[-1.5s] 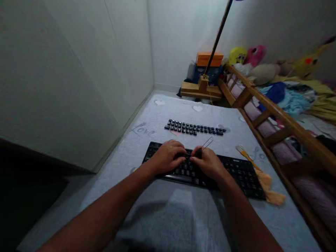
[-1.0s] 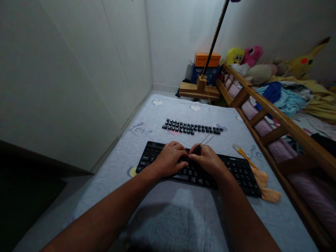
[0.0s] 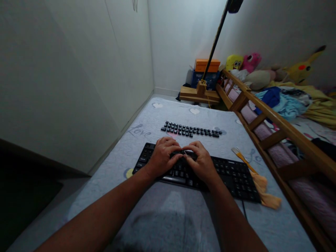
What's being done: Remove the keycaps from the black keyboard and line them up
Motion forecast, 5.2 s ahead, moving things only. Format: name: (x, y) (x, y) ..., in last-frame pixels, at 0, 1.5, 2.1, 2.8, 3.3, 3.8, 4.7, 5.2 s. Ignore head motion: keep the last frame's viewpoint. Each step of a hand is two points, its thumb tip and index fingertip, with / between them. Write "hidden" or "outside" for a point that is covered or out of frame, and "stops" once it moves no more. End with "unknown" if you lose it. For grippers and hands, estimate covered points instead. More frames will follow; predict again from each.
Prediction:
wire keycap puller: (192, 152) hidden (216, 141) (204, 166) (201, 167) (202, 166) (202, 164) (202, 160)
black keycap: (183, 152) (195, 135) stops
left hand: (182, 155)/(183, 152) (160, 139)/(161, 140) (161, 140)/(161, 141) (161, 140)/(160, 143) stops
right hand: (185, 156)/(182, 150) (198, 137)/(195, 135) (217, 133)/(208, 136) (195, 164)/(195, 166) (193, 165)/(193, 169) (195, 165)/(195, 169) (194, 163)/(194, 165) (193, 159)/(195, 162)

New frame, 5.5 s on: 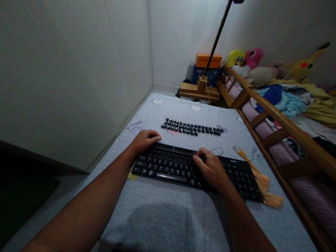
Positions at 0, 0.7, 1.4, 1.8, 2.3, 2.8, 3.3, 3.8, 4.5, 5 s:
wire keycap puller: (205, 157) (203, 161) (203, 159) (202, 155) (201, 151) (203, 152) (200, 156) (203, 160) (211, 139) (213, 134)
black keycap: hidden hidden hidden hidden hidden hidden hidden (194, 162) (202, 138) (200, 134)
left hand: (162, 139)/(160, 141) (161, 139)/(160, 141) (161, 139)/(160, 141) (162, 139)/(160, 141) (162, 139)/(159, 141) (164, 139)/(164, 137) (184, 163)/(185, 157) (185, 161)/(184, 157) (181, 155)/(179, 148) (179, 154)/(175, 150)
right hand: (195, 156)/(196, 160) (196, 163)/(194, 161) (195, 162)/(195, 160) (194, 159)/(194, 158) (193, 157)/(194, 155) (195, 157)/(196, 154) (190, 159)/(190, 159) (198, 160)/(193, 163) (203, 141)/(201, 138) (203, 136)/(200, 133)

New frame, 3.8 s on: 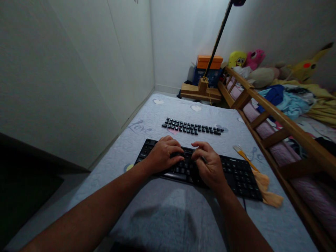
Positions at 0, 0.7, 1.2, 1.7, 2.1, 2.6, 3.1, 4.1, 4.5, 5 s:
wire keycap puller: (202, 158) (211, 138) (213, 133) (215, 128) (217, 124) (211, 159) (208, 165) (209, 163) (209, 158) (208, 158)
black keycap: (193, 159) (201, 137) (200, 133) stops
left hand: (184, 159)/(183, 155) (180, 153)/(179, 147) (178, 152)/(175, 149) (178, 153)/(175, 149) (178, 153)/(174, 149) (171, 147)/(173, 147) stops
right hand: (198, 158)/(192, 160) (202, 140)/(201, 137) (203, 135)/(200, 133) (202, 135)/(200, 133) (212, 125)/(207, 130) (211, 153)/(207, 158) (200, 165)/(199, 165) (203, 162)/(201, 164) (201, 160)/(201, 161) (199, 162)/(199, 159)

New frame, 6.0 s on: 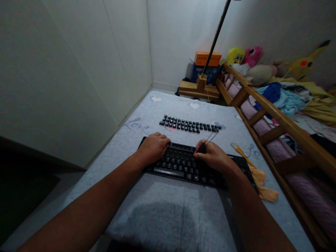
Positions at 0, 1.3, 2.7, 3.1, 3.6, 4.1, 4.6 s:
wire keycap puller: (203, 148) (202, 151) hidden hidden hidden (231, 143) (215, 163)
black keycap: hidden (190, 152) (203, 132) stops
left hand: (168, 145)/(169, 145) (183, 157)/(183, 154) (179, 150)/(179, 146) (179, 152)/(180, 148) (179, 152)/(179, 148) (177, 149)/(178, 146) (176, 149)/(176, 147)
right hand: (195, 155)/(196, 152) (195, 156)/(193, 156) (205, 134)/(203, 131) (204, 134)/(202, 131) (204, 134)/(202, 131) (233, 134)/(221, 139) (206, 160)/(205, 162)

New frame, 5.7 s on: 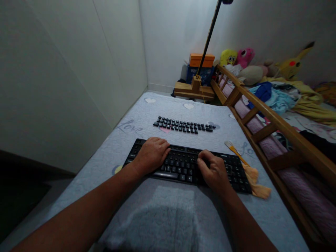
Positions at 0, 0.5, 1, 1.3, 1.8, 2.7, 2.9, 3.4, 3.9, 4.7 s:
wire keycap puller: (208, 163) (206, 157) (205, 155) (205, 156) (204, 155) (202, 156) (201, 154) (200, 148) (202, 146) (205, 151)
left hand: (170, 150)/(169, 149) (170, 150)/(170, 149) (170, 150)/(169, 149) (169, 149)/(168, 150) (181, 152)/(182, 152) (179, 155)/(181, 154) (180, 154)/(182, 153) (180, 155)/(182, 154) (184, 154)/(185, 152) (189, 159)/(190, 156)
right hand: (200, 160)/(200, 164) (198, 156)/(197, 160) (197, 160)/(196, 157) (196, 160)/(195, 158) (195, 158)/(195, 157) (194, 159)/(193, 157) (194, 158)/(194, 157) (194, 154)/(194, 155) (196, 150)/(195, 152) (197, 153)/(197, 154)

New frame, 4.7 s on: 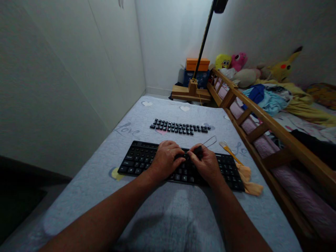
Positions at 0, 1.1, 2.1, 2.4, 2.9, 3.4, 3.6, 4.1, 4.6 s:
wire keycap puller: (198, 150) hidden hidden hidden hidden (202, 126) (213, 134) (210, 160) (205, 166)
black keycap: (187, 155) (197, 132) stops
left hand: (184, 159)/(185, 156) (181, 152)/(181, 151) (181, 152)/(180, 153) (181, 152)/(180, 153) stops
right hand: (191, 153)/(191, 154) (200, 134)/(198, 132) (198, 135)/(196, 132) (198, 135)/(195, 132) (198, 134)/(195, 133) (200, 129)/(198, 132) (214, 126)/(206, 130) (201, 157)/(199, 160) (196, 163)/(194, 166)

